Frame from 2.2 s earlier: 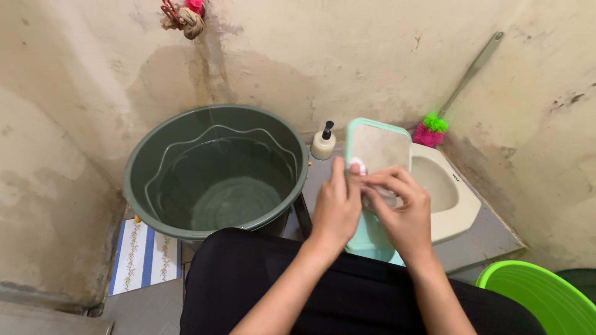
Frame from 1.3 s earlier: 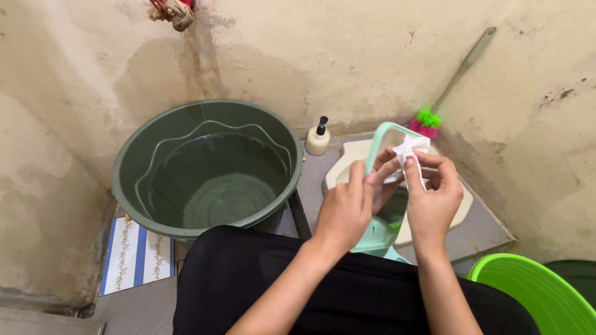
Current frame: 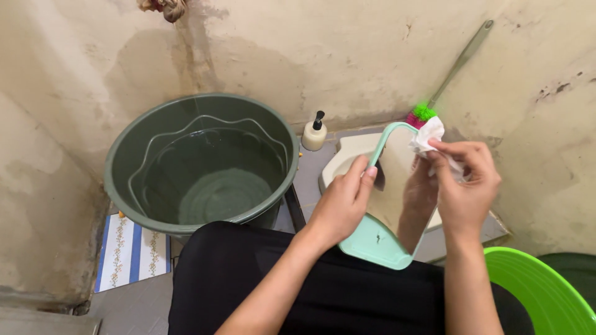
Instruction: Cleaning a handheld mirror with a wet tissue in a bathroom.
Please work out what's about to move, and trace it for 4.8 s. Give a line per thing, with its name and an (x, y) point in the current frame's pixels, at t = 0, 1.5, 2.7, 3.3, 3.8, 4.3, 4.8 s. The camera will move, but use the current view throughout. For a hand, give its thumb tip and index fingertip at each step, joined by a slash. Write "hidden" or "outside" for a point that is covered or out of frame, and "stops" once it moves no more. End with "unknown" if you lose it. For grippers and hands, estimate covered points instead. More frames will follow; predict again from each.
mint green framed mirror: (393, 195) (390, 206) (383, 209) (358, 163) (378, 183) (379, 173) (379, 178)
white wet tissue: (431, 140) (422, 140) (394, 147) (377, 196) (419, 142) (411, 149) (411, 141)
left hand: (374, 170)/(368, 175) (379, 178)/(370, 183) (374, 177)/(366, 179) (324, 142)/(326, 149) (352, 156)/(351, 163) (349, 153)/(349, 157) (353, 156)/(349, 163)
right hand: (432, 153)/(437, 142) (423, 152)/(426, 146) (392, 162)/(395, 154) (389, 209)/(387, 202) (421, 158)/(425, 151) (416, 165)/(418, 158) (407, 158)/(413, 151)

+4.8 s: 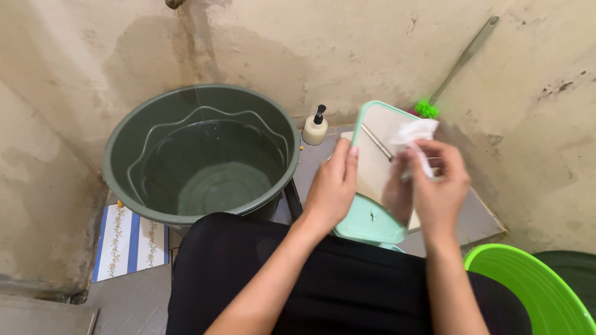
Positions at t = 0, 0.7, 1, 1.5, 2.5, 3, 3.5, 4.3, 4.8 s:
mint green framed mirror: (384, 172) (377, 153) (372, 149) (390, 159) (398, 173) (390, 168) (394, 185) (393, 206) (389, 206)
white wet tissue: (416, 136) (362, 148) (408, 139) (430, 128) (443, 122) (392, 147) (380, 162) (407, 137) (411, 137)
left hand: (358, 149)/(353, 156) (344, 139)/(342, 146) (342, 143)/(341, 146) (363, 159)/(358, 159) (356, 147)/(356, 160) (344, 143)/(348, 153) (358, 151)/(358, 159) (375, 169)/(370, 176) (379, 172)/(371, 179)
right hand: (412, 152)/(419, 145) (363, 174)/(365, 152) (401, 159)/(410, 140) (418, 146)/(426, 134) (433, 144)/(443, 128) (400, 161)/(403, 143) (390, 179)/(389, 168) (398, 155)/(402, 144) (407, 149)/(413, 138)

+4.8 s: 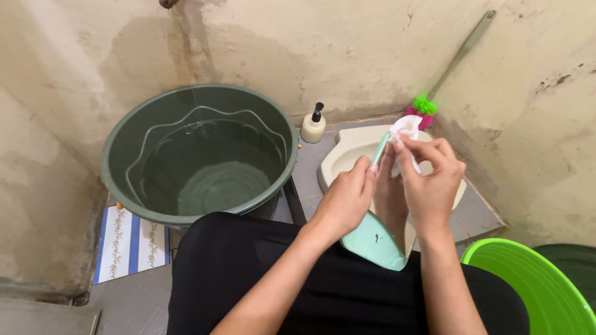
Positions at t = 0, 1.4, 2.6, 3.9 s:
mint green framed mirror: (386, 201) (363, 157) (386, 176) (390, 181)
white wet tissue: (406, 132) (377, 184) (407, 129) (415, 129)
left hand: (374, 167)/(367, 175) (323, 134)/(329, 140) (365, 155)/(358, 160) (381, 167)/(370, 168)
right hand: (402, 144)/(408, 133) (389, 202)/(383, 194) (399, 146)/(405, 131) (401, 144)/(409, 139)

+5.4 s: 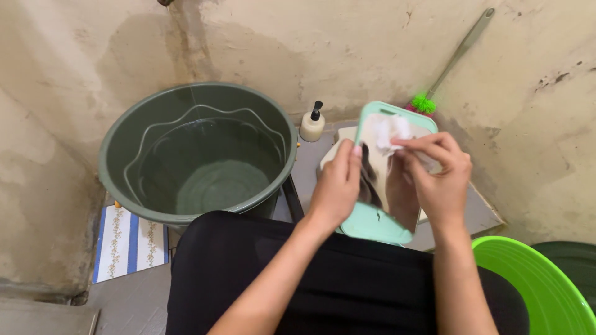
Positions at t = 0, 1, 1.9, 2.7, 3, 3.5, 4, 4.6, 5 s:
mint green framed mirror: (387, 173) (384, 156) (382, 161) (399, 161) (396, 163) (402, 159) (392, 161) (387, 155) (394, 168)
white wet tissue: (391, 132) (360, 147) (364, 137) (461, 108) (456, 112) (483, 111) (454, 114) (449, 113) (437, 118)
left hand: (354, 147)/(352, 154) (337, 140)/(343, 140) (349, 144)/(352, 148) (358, 146)/(358, 152) (363, 150)/(361, 155) (359, 146)/(356, 150) (359, 150)/(359, 152) (343, 141)/(344, 152) (365, 157)/(363, 158)
right hand: (398, 158)/(394, 144) (356, 174)/(353, 163) (360, 161)/(363, 145) (451, 132)/(456, 116) (443, 133)/(450, 121) (466, 133)/(469, 127) (444, 136)/(451, 119) (435, 134)/(444, 120) (420, 139)/(431, 122)

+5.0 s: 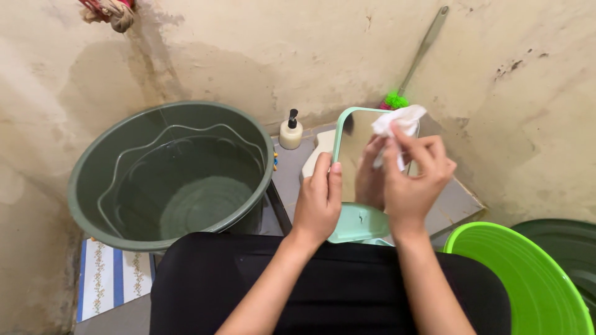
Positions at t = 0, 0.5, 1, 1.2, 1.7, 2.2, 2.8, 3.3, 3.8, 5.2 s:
mint green framed mirror: (366, 174) (361, 172) (365, 172) (365, 177) (358, 171) (342, 159) (302, 139) (297, 138) (297, 153) (167, 144)
white wet tissue: (399, 123) (397, 115) (411, 117) (406, 120) (408, 118) (388, 123) (404, 150) (388, 151) (375, 145) (256, 84)
left hand: (336, 166)/(336, 167) (328, 160)/(330, 163) (329, 162)/(331, 159) (339, 169)/(336, 168) (328, 161)/(331, 162) (306, 151)/(309, 162) (258, 131)/(264, 145) (253, 129)/(260, 145) (256, 132)/(259, 145) (97, 139)/(116, 149)
right hand: (387, 143)/(395, 127) (383, 138)/(389, 122) (401, 135)/(407, 122) (393, 137)/(399, 124) (398, 135)/(404, 123) (393, 136)/(395, 127) (412, 141)/(393, 131) (396, 139)/(379, 136) (376, 138)/(366, 138) (260, 81)/(258, 80)

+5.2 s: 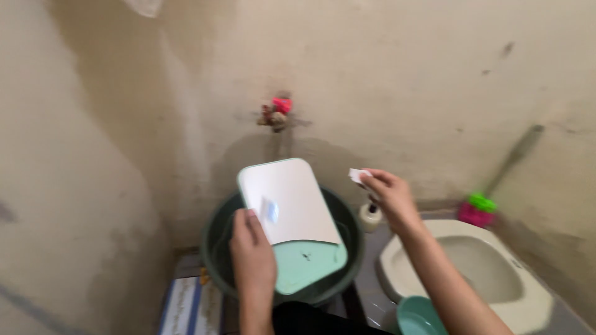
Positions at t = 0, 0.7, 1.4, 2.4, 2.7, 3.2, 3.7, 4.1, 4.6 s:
mint green framed mirror: (292, 224) (460, 274) (457, 270) (432, 264) (432, 262) (477, 295) (472, 301) (479, 307) (465, 302)
white wet tissue: (360, 177) (542, 243) (520, 270) (524, 304) (517, 297) (543, 255) (498, 256) (490, 260) (459, 285)
left hand: (249, 214)/(255, 221) (433, 259)/(427, 261) (416, 246)/(414, 261) (382, 239)/(395, 249) (384, 239)/(395, 248) (435, 259)/(431, 269) (458, 277)/(447, 279) (456, 275)/(448, 278) (414, 256)/(421, 267)
right hand: (366, 177)/(362, 173) (530, 233)/(536, 224) (521, 279)/(514, 264) (514, 308)/(500, 299) (510, 306)/(495, 296) (527, 255)/(522, 241) (498, 254)/(498, 239) (487, 258)/(485, 247) (450, 288)/(441, 274)

